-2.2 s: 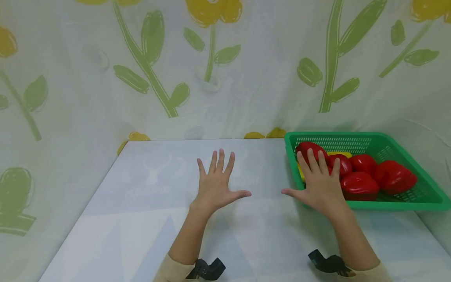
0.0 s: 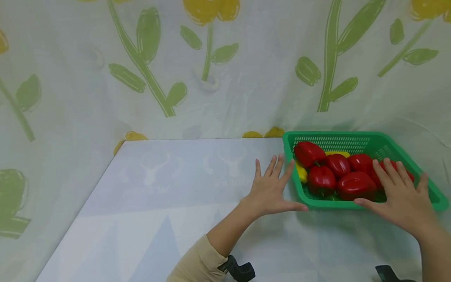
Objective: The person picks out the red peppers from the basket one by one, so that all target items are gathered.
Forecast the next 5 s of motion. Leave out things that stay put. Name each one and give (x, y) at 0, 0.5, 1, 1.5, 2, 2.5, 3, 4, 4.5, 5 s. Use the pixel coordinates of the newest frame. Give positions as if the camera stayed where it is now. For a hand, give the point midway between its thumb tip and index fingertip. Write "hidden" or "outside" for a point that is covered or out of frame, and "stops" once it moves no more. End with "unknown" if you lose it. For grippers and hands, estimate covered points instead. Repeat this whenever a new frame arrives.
left hand: (299, 183) (307, 182) (311, 177) (313, 178) (311, 179) (311, 180) (310, 181) (308, 181) (306, 181) (297, 181)
right hand: (365, 180) (387, 181) (403, 179) (415, 183) (418, 186) (425, 186) (421, 187) (419, 189) (419, 187) (408, 186)

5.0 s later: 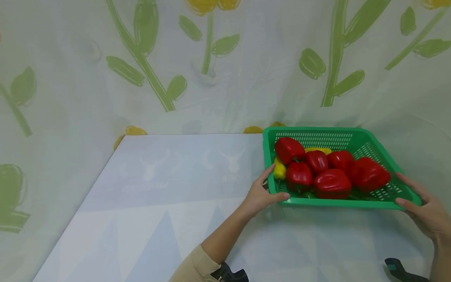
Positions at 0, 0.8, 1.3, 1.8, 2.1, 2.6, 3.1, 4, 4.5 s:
left hand: (280, 178) (280, 178) (280, 177) (277, 177) (275, 177) (274, 178) (273, 179) (272, 180) (268, 178)

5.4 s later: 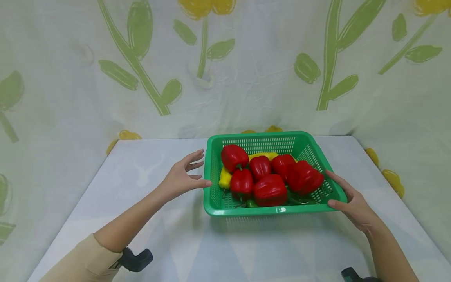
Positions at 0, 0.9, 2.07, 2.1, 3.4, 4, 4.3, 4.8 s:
red bell pepper: (235, 157) (235, 157) (237, 156) (237, 156) (238, 150) (229, 141) (224, 140) (209, 133)
left hand: (206, 166) (230, 150) (236, 154) (236, 154) (238, 149) (229, 139) (224, 138) (207, 131)

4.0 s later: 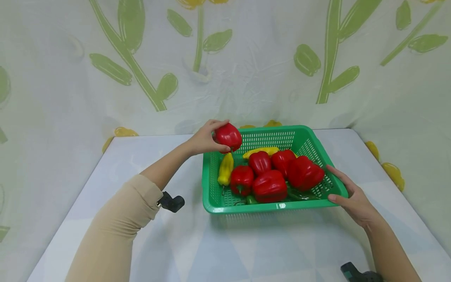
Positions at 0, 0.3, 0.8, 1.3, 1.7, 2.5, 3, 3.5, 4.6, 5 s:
red bell pepper: (228, 137) (223, 137) (207, 130) (187, 128) (186, 135) (191, 148) stops
left hand: (228, 135) (222, 135) (205, 127) (185, 124) (183, 132) (188, 145) (188, 148) (189, 147) (192, 145) (188, 142)

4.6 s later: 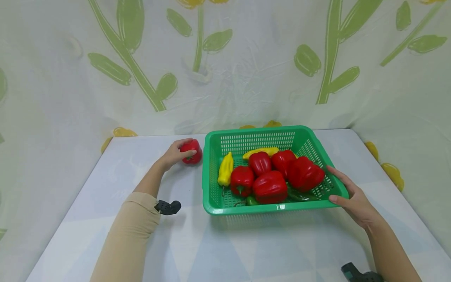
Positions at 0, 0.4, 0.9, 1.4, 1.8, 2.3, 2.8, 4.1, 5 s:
left hand: (192, 145) (188, 142) (190, 138) (205, 138) (217, 144) (235, 155) (252, 168) (270, 191) (265, 193)

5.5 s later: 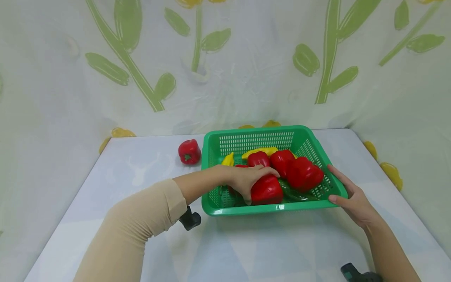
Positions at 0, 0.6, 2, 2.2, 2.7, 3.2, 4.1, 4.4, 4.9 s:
large red bell pepper: (266, 190) (265, 180) (225, 149) (217, 144) (203, 142) (187, 141) (163, 146) (163, 148) (166, 153)
left hand: (264, 192) (260, 180) (219, 149) (211, 146) (198, 143) (184, 142) (159, 146) (160, 148) (161, 152)

